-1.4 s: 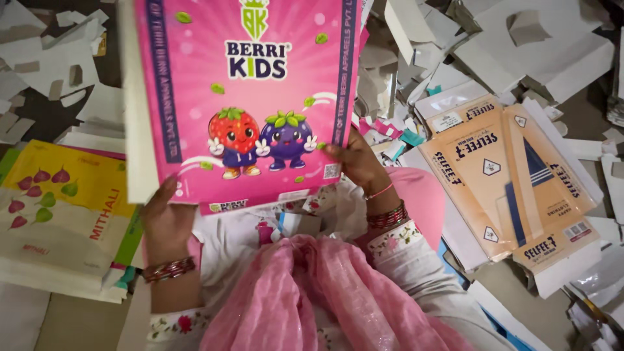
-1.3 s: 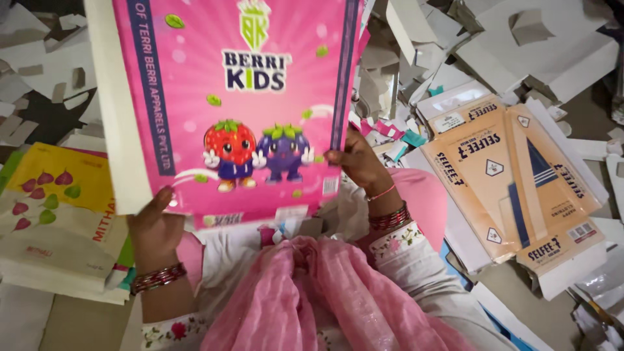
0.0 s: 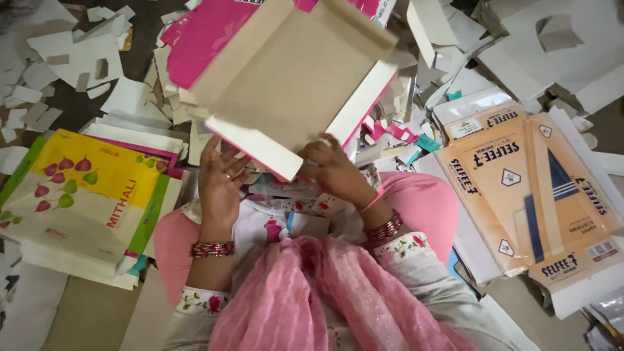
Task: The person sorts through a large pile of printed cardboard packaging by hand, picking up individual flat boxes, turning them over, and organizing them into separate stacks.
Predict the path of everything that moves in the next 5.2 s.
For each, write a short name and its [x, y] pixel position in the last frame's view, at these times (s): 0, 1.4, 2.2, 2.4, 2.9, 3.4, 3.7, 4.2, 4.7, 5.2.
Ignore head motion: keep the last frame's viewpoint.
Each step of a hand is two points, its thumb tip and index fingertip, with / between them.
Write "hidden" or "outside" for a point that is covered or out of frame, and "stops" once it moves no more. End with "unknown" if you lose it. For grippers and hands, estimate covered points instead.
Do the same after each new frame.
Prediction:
pink Berri Kids flat box with cartoon berries: [294, 83] [257, 81] [268, 121] [269, 134] [285, 138] [288, 140] [302, 144] [309, 138] [327, 131] [319, 128]
left hand: [213, 155]/[218, 137] [235, 169]/[252, 171] [222, 163]/[237, 158] [222, 161]/[232, 152] [247, 160]/[254, 157] [272, 179]/[288, 183] [290, 197]/[294, 176] [288, 190]/[286, 183] [261, 167]/[258, 154] [226, 142]/[225, 140]
right hand: [313, 176]/[302, 172] [338, 140]/[349, 112] [352, 132]/[351, 133] [371, 131]/[366, 128] [372, 125]/[367, 123] [384, 124]/[388, 127] [397, 120]/[390, 119] [400, 121]/[392, 116] [376, 132]/[379, 127] [385, 132]/[378, 134]

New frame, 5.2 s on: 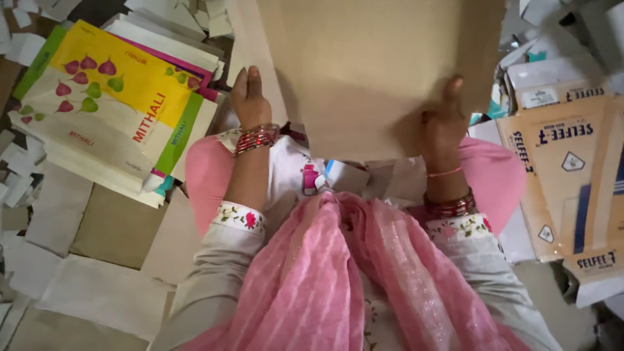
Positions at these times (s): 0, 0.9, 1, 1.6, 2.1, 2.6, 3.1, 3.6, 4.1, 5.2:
pink Berri Kids flat box with cartoon berries: [371, 66] [381, 58] [478, 36] [329, 10] [267, 9] [118, 96] [128, 114] [115, 115] [39, 87] [107, 107]
thin red strap: hidden hidden hidden hidden hidden [367, 89] [376, 82] [370, 86] [373, 87] [371, 77]
left hand: [254, 70]/[252, 67] [248, 91]/[269, 83] [245, 90]/[267, 81] [308, 98]/[306, 81] [234, 100]/[199, 72] [115, 174]/[81, 166] [112, 182]/[75, 181] [119, 184]/[85, 184] [76, 166]/[39, 166] [95, 165]/[75, 168]
right hand: [455, 83]/[442, 85] [481, 97]/[475, 81] [549, 112]/[549, 85] [345, 100]/[334, 77] [359, 112]/[356, 104] [350, 144]/[347, 139] [352, 142]/[346, 135] [351, 144]/[344, 135] [347, 144]/[343, 137] [363, 76]/[359, 64]

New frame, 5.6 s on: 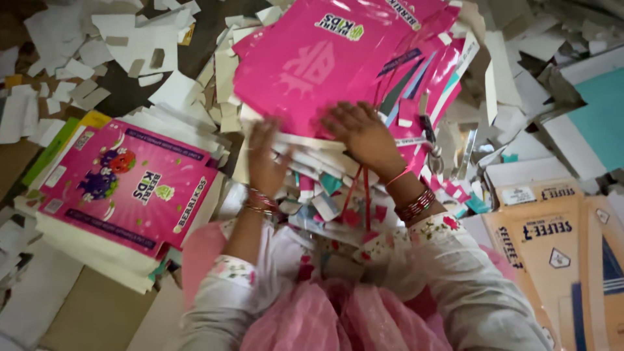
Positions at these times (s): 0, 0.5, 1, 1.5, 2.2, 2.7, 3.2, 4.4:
plain pink Berri Kids flat box with crown logo: [327, 63] [354, 19] [311, 98] [338, 108] [331, 111] [333, 104] [328, 112] [353, 107]
left hand: [294, 149]/[275, 120] [300, 154]/[281, 132] [321, 174]/[322, 169] [325, 183]/[320, 173] [314, 173]/[313, 162] [315, 168]/[313, 160] [333, 188]/[329, 182] [332, 173]/[332, 166]
right hand: [341, 134]/[324, 116] [394, 74]/[378, 56] [401, 164]/[400, 151] [374, 180]/[367, 184] [376, 188]/[371, 180] [370, 199]/[362, 195] [377, 175]/[373, 192] [401, 233]/[382, 209]

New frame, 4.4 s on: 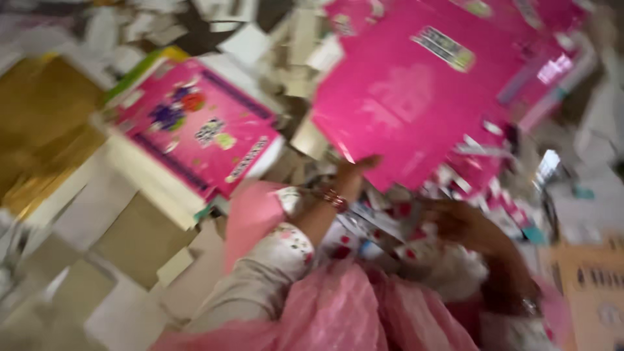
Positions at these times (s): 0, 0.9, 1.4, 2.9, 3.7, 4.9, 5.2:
plain pink Berri Kids flat box with crown logo: [414, 98] [390, 99] [407, 101] [407, 90] [417, 88] [447, 107] [449, 108]
left hand: [376, 163]/[376, 155] [362, 165]/[369, 155] [367, 159]/[369, 147] [364, 158]/[370, 167] [356, 153]/[363, 169] [375, 243]/[381, 251] [325, 140]/[330, 145]
right hand: [439, 235]/[422, 207] [421, 170]/[416, 171] [424, 192]/[422, 182] [482, 167]/[476, 158] [488, 164]/[487, 155] [405, 175]/[395, 148] [412, 177]/[401, 152]

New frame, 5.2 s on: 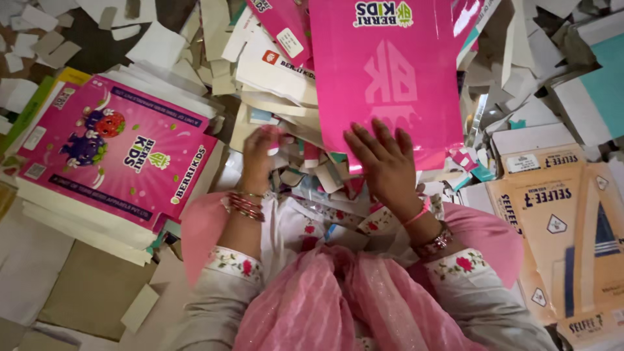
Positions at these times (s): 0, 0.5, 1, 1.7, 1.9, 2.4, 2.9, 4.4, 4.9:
plain pink Berri Kids flat box with crown logo: [388, 76] [344, 117] [378, 99] [382, 89] [384, 88] [393, 93] [394, 102] [409, 119] [395, 113]
left hand: [271, 129]/[278, 133] [233, 127]/[247, 114] [286, 139]/[291, 149] [321, 157]/[326, 170] [312, 159]/[319, 160] [295, 158]/[303, 148] [313, 171]/[322, 164] [347, 207]/[351, 196] [352, 193]/[354, 202]
right hand: [364, 153]/[348, 130] [409, 194]/[374, 192] [457, 136]/[453, 128] [392, 140]/[375, 123] [390, 147]/[375, 124] [390, 142]/[384, 122] [402, 148]/[384, 125] [349, 195]/[338, 149] [345, 184]/[339, 143]

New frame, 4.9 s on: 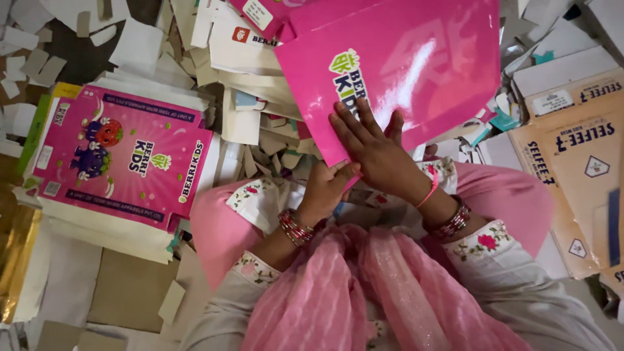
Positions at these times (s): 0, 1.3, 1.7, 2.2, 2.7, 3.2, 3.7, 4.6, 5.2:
plain pink Berri Kids flat box with crown logo: [392, 70] [426, 80] [382, 106] [344, 75] [355, 76] [350, 66] [364, 71] [406, 90] [396, 89]
left hand: [359, 166]/[363, 174] [239, 131]/[272, 120] [263, 141]/[277, 123] [319, 153]/[333, 156] [341, 166]/[345, 170] [329, 142]/[340, 148] [300, 134]/[317, 139] [319, 143]/[325, 154] [324, 150]/[326, 165]
right hand: [349, 158]/[335, 116] [376, 178]/[358, 168] [361, 238]/[356, 229] [386, 135]/[378, 116] [378, 125]/[358, 109] [385, 122]/[367, 103] [351, 156]/[350, 115] [343, 168]/[320, 133] [343, 162]/[321, 132]

